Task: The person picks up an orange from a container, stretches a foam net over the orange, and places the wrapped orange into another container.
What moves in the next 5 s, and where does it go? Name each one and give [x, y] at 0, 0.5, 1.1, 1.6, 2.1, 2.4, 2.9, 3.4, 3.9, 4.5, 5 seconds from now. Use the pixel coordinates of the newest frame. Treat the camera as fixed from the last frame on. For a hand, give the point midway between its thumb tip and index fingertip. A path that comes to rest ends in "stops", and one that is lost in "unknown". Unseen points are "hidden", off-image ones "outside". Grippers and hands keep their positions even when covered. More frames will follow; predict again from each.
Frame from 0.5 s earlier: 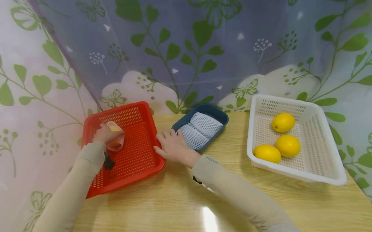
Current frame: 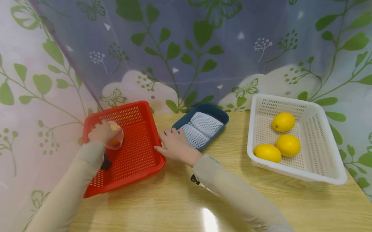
yellow citrus fruit: [284, 122] [284, 122] [284, 122] [284, 122] [284, 122] [284, 122] [284, 122] [278, 126] [272, 129] [271, 123] [268, 115]
left hand: [116, 125] [120, 124] [152, 121] [182, 123] [215, 122] [236, 126] [252, 137] [247, 139] [247, 139] [249, 134] [244, 127]
right hand: [159, 141] [160, 144] [177, 137] [204, 128] [242, 114] [260, 109] [273, 113] [268, 121] [260, 125] [259, 121] [258, 115]

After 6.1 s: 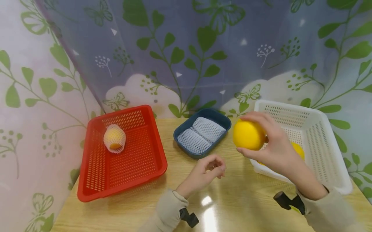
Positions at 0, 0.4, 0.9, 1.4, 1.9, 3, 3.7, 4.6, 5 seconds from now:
yellow citrus fruit: [249, 135] [236, 150] [222, 168] [212, 184] [212, 187] [211, 190] [209, 188] stops
left hand: [223, 165] [219, 178] [214, 182] [210, 180] [214, 184] [218, 187] [214, 184] stops
right hand: [238, 134] [227, 150] [214, 168] [207, 179] [208, 180] [214, 177] [217, 174] [214, 144] [212, 127]

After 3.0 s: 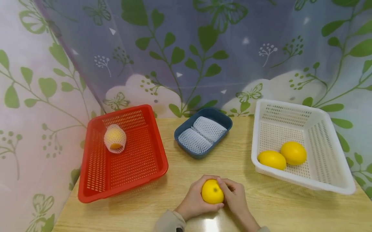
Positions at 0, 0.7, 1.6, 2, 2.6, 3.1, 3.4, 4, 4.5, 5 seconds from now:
white foam net sleeve: [210, 128] [210, 128] [210, 128] [210, 128] [210, 128] [206, 128] [206, 126] [207, 120] stops
right hand: [215, 177] [219, 174] [215, 144] [214, 127] [211, 117] [212, 127] [217, 127] [216, 121] [215, 116] [215, 122]

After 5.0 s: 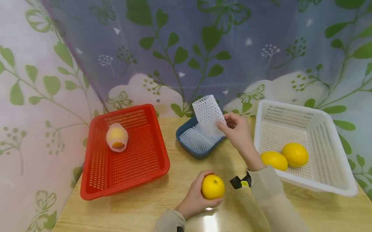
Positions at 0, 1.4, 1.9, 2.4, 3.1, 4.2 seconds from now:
white foam net sleeve: [209, 116] [214, 162] [207, 174] [201, 187] [218, 182] [213, 187]
left hand: [217, 182] [196, 163] [194, 167] [195, 167] [201, 163] [198, 170]
right hand: [216, 121] [214, 162] [215, 176] [211, 172] [223, 160] [217, 171]

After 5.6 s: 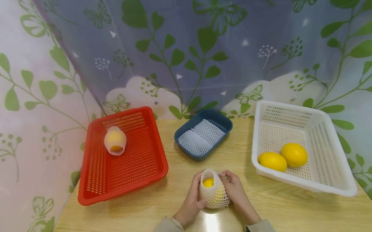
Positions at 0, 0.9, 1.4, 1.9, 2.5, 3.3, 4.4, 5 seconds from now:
yellow citrus fruit: [212, 189] [208, 188] [206, 186] [206, 186] [205, 187] [205, 187] [206, 186] [206, 190]
white foam net sleeve: [213, 190] [209, 188] [207, 186] [207, 186] [206, 186] [206, 186] [208, 190] [208, 193]
left hand: [207, 178] [211, 184] [208, 182] stops

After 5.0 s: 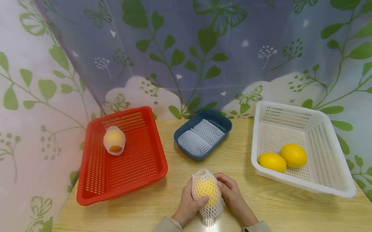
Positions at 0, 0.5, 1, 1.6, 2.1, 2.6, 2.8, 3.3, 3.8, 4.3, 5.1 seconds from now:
yellow citrus fruit: [206, 190] [208, 185] [209, 182] [208, 181] [207, 182] [206, 181] [205, 181] [194, 182] [163, 177] [128, 153] [124, 131]
white foam net sleeve: [207, 193] [208, 188] [209, 184] [209, 182] [208, 185] [208, 183] [206, 183] [195, 185] [164, 179] [129, 154] [125, 132]
left hand: [207, 183] [201, 180] [200, 175] [201, 174] [204, 174] [204, 173] [204, 173] [195, 174] [166, 167] [134, 145] [131, 127]
right hand: [212, 177] [216, 173] [218, 172] [217, 170] [216, 173] [215, 170] [212, 170] [207, 162] [191, 150] [167, 149] [163, 149]

